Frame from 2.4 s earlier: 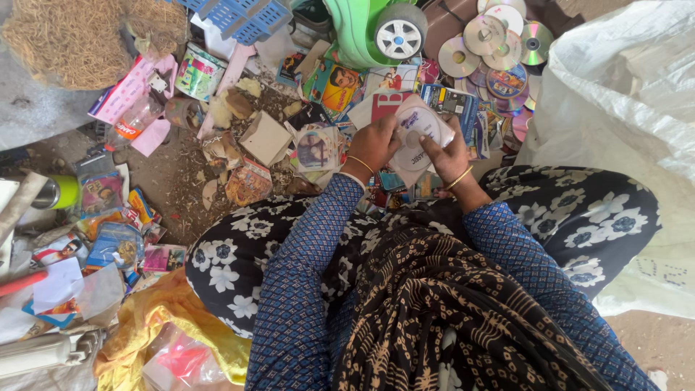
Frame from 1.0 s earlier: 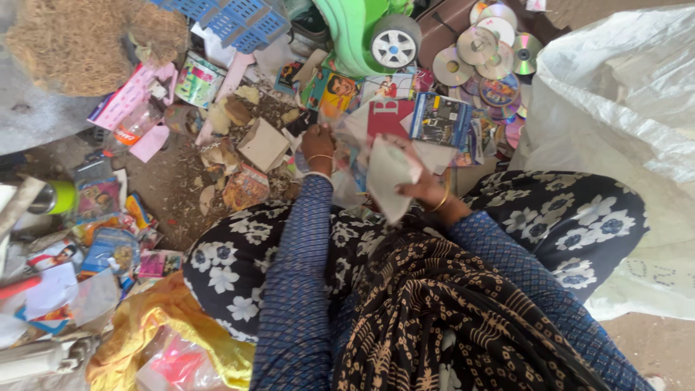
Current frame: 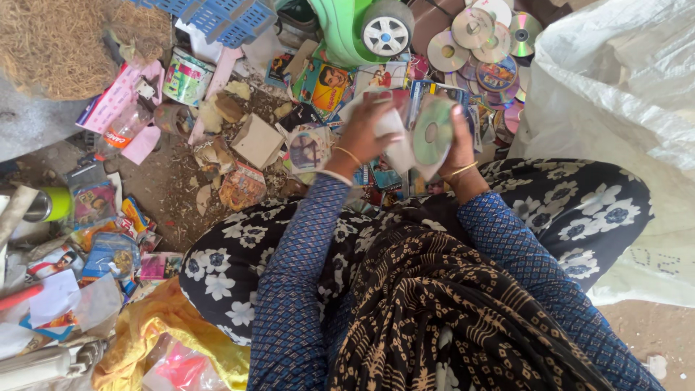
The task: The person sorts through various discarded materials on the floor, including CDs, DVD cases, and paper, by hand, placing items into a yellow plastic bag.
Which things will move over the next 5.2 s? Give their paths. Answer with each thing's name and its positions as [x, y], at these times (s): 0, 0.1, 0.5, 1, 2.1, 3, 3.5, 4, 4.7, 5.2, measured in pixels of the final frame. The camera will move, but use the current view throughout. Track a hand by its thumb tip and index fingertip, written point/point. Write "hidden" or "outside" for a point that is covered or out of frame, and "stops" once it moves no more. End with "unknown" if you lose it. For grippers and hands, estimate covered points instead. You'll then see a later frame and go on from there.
white CD labelled CLASSIC: [432, 133] [425, 125] [420, 135] [414, 126] [412, 117] [471, 119] [489, 61] [520, 62] stops
white CD in a clear plastic sleeve: [391, 136] [408, 152] [396, 159] [407, 143] [405, 136] [356, 139] [421, 149] [396, 145] [405, 125] [404, 151]
left hand: [403, 141]/[397, 104] [430, 151]/[423, 107] [407, 143]/[406, 106] [410, 134]/[405, 114] [421, 149]/[412, 122] [345, 134]/[349, 111] [417, 157]/[415, 138] [378, 118]/[378, 114] [412, 132]/[402, 107] [414, 138]/[415, 118]
right hand: [463, 108]/[435, 96] [441, 125]/[436, 94] [438, 119]/[425, 101] [410, 147]/[421, 95] [454, 110]/[427, 96] [451, 129]/[476, 102] [431, 133]/[439, 127] [413, 139]/[435, 136] [416, 128]/[414, 127] [398, 157]/[396, 142]

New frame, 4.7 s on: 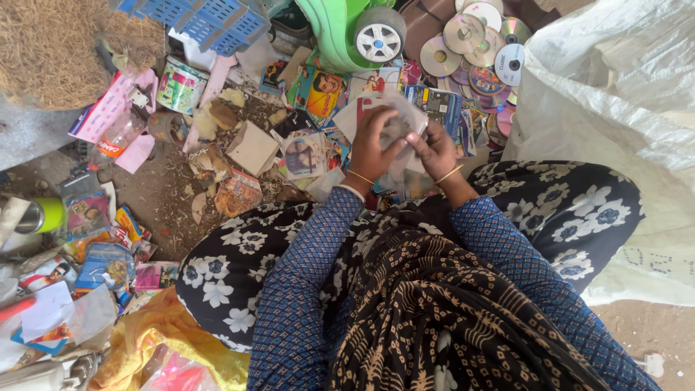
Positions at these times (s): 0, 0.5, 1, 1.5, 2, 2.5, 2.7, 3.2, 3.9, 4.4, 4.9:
white CD in a clear plastic sleeve: [397, 133] [397, 158] [379, 140] [386, 148] [386, 141] [400, 117] [404, 115] [401, 114] [401, 112] [394, 140] [388, 140]
left hand: [404, 139]/[394, 115] [406, 145]/[407, 125] [378, 128]/[385, 113] [383, 135]/[374, 114] [354, 127]/[358, 118] [353, 115]/[360, 106] [355, 106]/[377, 116] [370, 120]/[373, 108] [400, 137]/[389, 100] [376, 128]/[372, 95] [367, 115]/[358, 119]
right hand: [409, 135]/[407, 133] [392, 164]/[389, 149] [395, 152]/[390, 142] [409, 151]/[401, 139] [407, 138]/[406, 133] [427, 120]/[421, 112] [430, 122]/[424, 117] [423, 125]/[435, 126] [438, 115]/[419, 112] [428, 122]/[417, 133] [404, 144]/[396, 131]

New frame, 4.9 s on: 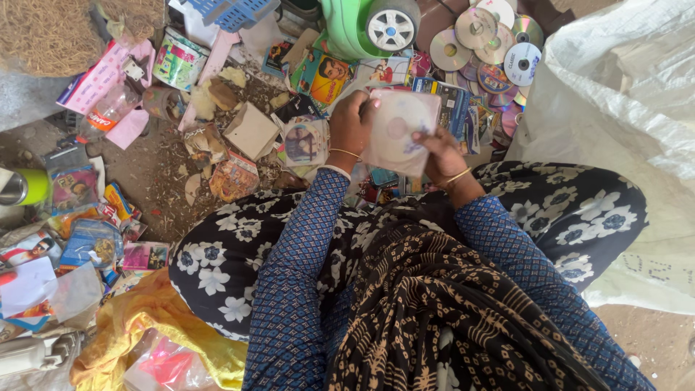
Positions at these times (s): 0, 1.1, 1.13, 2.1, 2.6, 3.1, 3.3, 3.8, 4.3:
white CD in a clear plastic sleeve: [399, 129] [404, 125] [402, 125] [396, 132] [388, 119] [406, 149] [371, 154] [402, 171] [327, 97]
left hand: [379, 101]/[369, 105] [371, 99]/[372, 84] [376, 102]/[375, 85] [388, 131]/[379, 109] [381, 118]/[372, 99] [407, 128]/[408, 123] [377, 106]/[379, 112] [402, 135]/[385, 137] [300, 105]/[301, 112]
right hand: [416, 134]/[407, 120] [414, 128]/[419, 123] [414, 129]/[419, 123] [415, 129]/[419, 118] [407, 138]/[409, 133] [420, 122]/[417, 133] [393, 155]/[397, 142] [396, 155]/[404, 156] [394, 168]/[397, 160]

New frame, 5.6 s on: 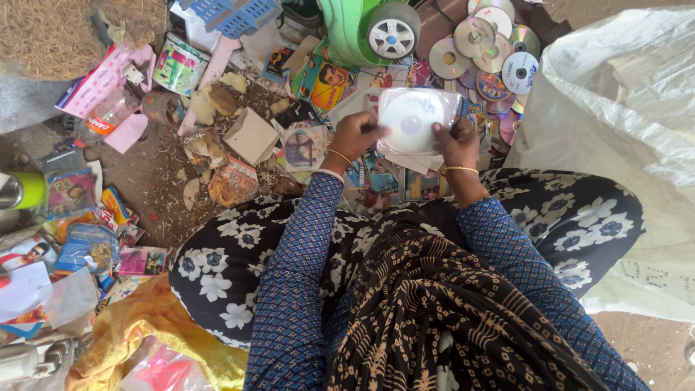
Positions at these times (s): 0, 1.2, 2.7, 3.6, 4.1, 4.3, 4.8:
white CD in a clear plastic sleeve: [412, 124] [400, 126] [414, 160] [413, 139] [398, 147] [396, 143] [404, 141]
left hand: [388, 132]/[373, 132] [390, 111]/[369, 79] [414, 141]/[404, 130] [391, 134]/[385, 130] [392, 122]/[377, 126] [387, 117]/[379, 120] [384, 120]/[382, 118]
right hand: [434, 125]/[439, 123] [425, 127]/[434, 132] [425, 126]/[432, 132] [436, 117]/[445, 133] [411, 150]/[425, 111] [415, 144]/[426, 108] [426, 135]/[431, 107]

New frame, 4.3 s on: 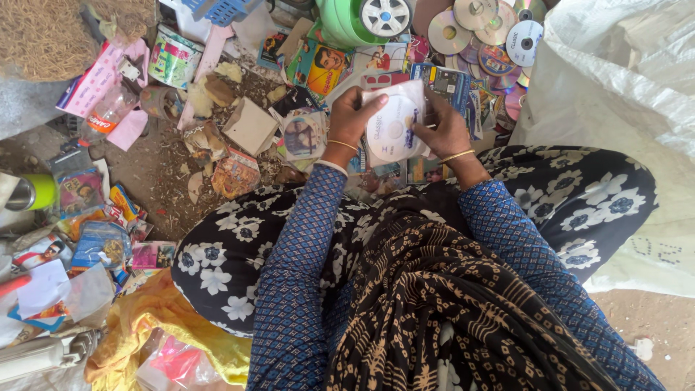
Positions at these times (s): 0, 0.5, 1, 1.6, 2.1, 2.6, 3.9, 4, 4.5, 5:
white CD in a clear plastic sleeve: [394, 126] [402, 124] [400, 119] [498, 10] [467, 18] [453, 44] [437, 101] [424, 97] [441, 84] [438, 115]
left hand: [384, 100]/[376, 103] [380, 103]/[378, 101] [390, 101]/[379, 98] [443, 71]/[449, 54] [425, 60]/[413, 63] [421, 31]/[417, 50] [440, 49]/[433, 40] [403, 1]/outside outside [459, 51]/[442, 61]
right hand: [414, 127]/[425, 87] [426, 116]/[430, 86] [415, 113]/[426, 84] [528, 20]/[526, 13] [488, 56]/[501, 15] [467, 88]/[491, 31] [463, 79]/[470, 77] [463, 81]/[470, 82] [489, 68]/[487, 65] [448, 93]/[470, 93]

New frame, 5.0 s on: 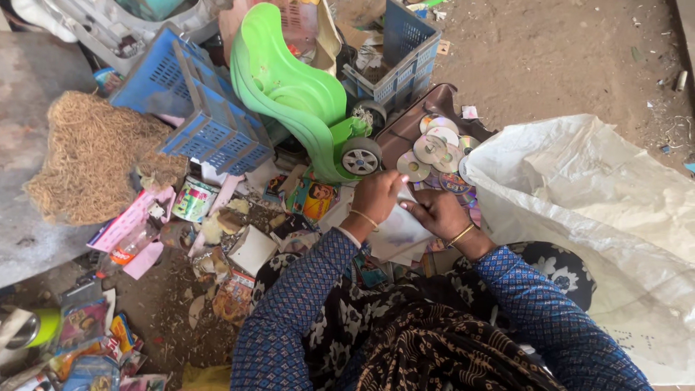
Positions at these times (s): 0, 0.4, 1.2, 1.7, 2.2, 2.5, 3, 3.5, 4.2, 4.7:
white CD in a clear plastic sleeve: [400, 224] [372, 267] [398, 189] [403, 180] [409, 202] [406, 197] [391, 189] [402, 200] [369, 145] [408, 152]
left hand: [406, 181]/[397, 188] [357, 157]/[353, 165] [373, 172]/[368, 174] [365, 154]/[366, 173] [406, 184]/[398, 157] [396, 170]/[385, 165] [370, 154]/[375, 158] [387, 170]/[379, 164] [341, 148]/[348, 143] [382, 162]/[385, 159]
right hand: [403, 207]/[420, 207] [396, 256]/[382, 240] [407, 213]/[424, 167] [419, 191]/[421, 192] [418, 192]/[422, 194] [424, 186]/[418, 184] [427, 201]/[417, 203] [424, 202]/[414, 204] [392, 219]/[381, 240] [433, 188]/[443, 173]

